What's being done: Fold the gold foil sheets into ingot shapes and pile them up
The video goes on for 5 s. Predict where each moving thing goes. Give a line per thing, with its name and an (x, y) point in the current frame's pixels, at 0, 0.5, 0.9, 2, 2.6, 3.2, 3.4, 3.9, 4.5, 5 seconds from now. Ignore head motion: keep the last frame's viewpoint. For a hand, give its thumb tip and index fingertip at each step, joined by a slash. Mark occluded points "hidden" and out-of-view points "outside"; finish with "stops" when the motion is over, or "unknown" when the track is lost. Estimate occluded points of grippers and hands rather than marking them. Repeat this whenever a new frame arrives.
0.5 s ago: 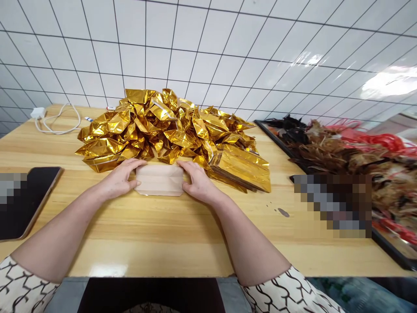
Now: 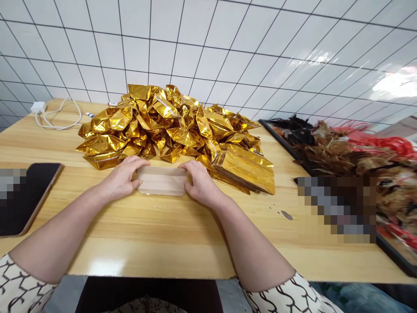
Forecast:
gold foil sheet with pale backing: (162, 180) (163, 184) (165, 186) (150, 191) (155, 179) (160, 174) (160, 174) (160, 176) (163, 176) (160, 174)
left hand: (140, 179)/(150, 166) (152, 194)/(154, 187) (162, 204)/(167, 186) (143, 187)/(155, 189) (140, 175)/(154, 169) (167, 215)/(162, 182) (168, 217)/(162, 183) (158, 206)/(152, 186) (158, 194)/(151, 188) (162, 200)/(163, 185)
right hand: (188, 182)/(174, 169) (187, 191)/(168, 184) (171, 199)/(164, 191) (161, 210)/(154, 213) (159, 196)/(161, 181) (162, 192)/(162, 182) (160, 195)/(156, 182) (173, 187)/(174, 189) (179, 185)/(180, 189) (163, 190)/(158, 183)

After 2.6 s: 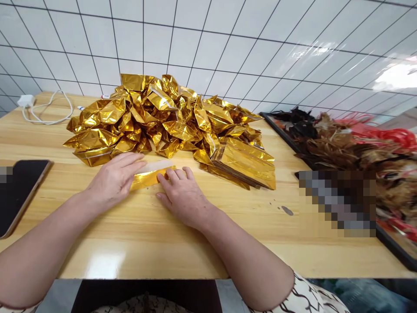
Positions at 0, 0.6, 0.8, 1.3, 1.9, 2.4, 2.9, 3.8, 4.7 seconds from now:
gold foil sheet with pale backing: (151, 175) (156, 170) (156, 170) (156, 172) (160, 171) (156, 170) (155, 172) (156, 171) (155, 168)
left hand: (135, 171)/(150, 164) (163, 211)/(158, 178) (164, 214)/(159, 179) (154, 203)/(148, 182) (154, 191)/(147, 185) (159, 197)/(160, 181) (153, 181)/(152, 185) (136, 175)/(134, 177) (157, 196)/(165, 177)
right hand: (155, 193)/(158, 177) (158, 188)/(159, 178) (156, 191)/(153, 178) (169, 183)/(171, 184) (176, 180)/(177, 185) (160, 186)/(154, 179) (158, 176)/(154, 174) (173, 175)/(170, 166) (159, 183)/(154, 168)

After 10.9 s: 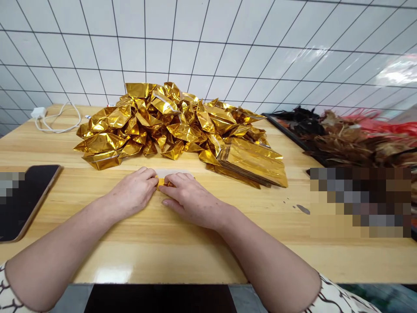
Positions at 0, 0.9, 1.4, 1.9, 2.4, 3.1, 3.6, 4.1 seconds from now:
gold foil sheet with pale backing: (162, 180) (162, 179) (161, 179) (162, 180) (163, 179) (158, 181) (171, 180) (172, 186)
left hand: (153, 184)/(154, 189) (157, 185)/(158, 186) (157, 186)/(158, 187) (156, 186)/(159, 186) (156, 187)/(160, 186) (155, 187)/(161, 180) (155, 188)/(159, 185) (162, 195)/(168, 192)
right hand: (161, 200)/(158, 193) (164, 195)/(159, 191) (164, 195)/(159, 193) (165, 193)/(154, 188) (159, 200)/(154, 187) (152, 199)/(154, 180) (185, 178)/(180, 171) (185, 182)/(175, 174)

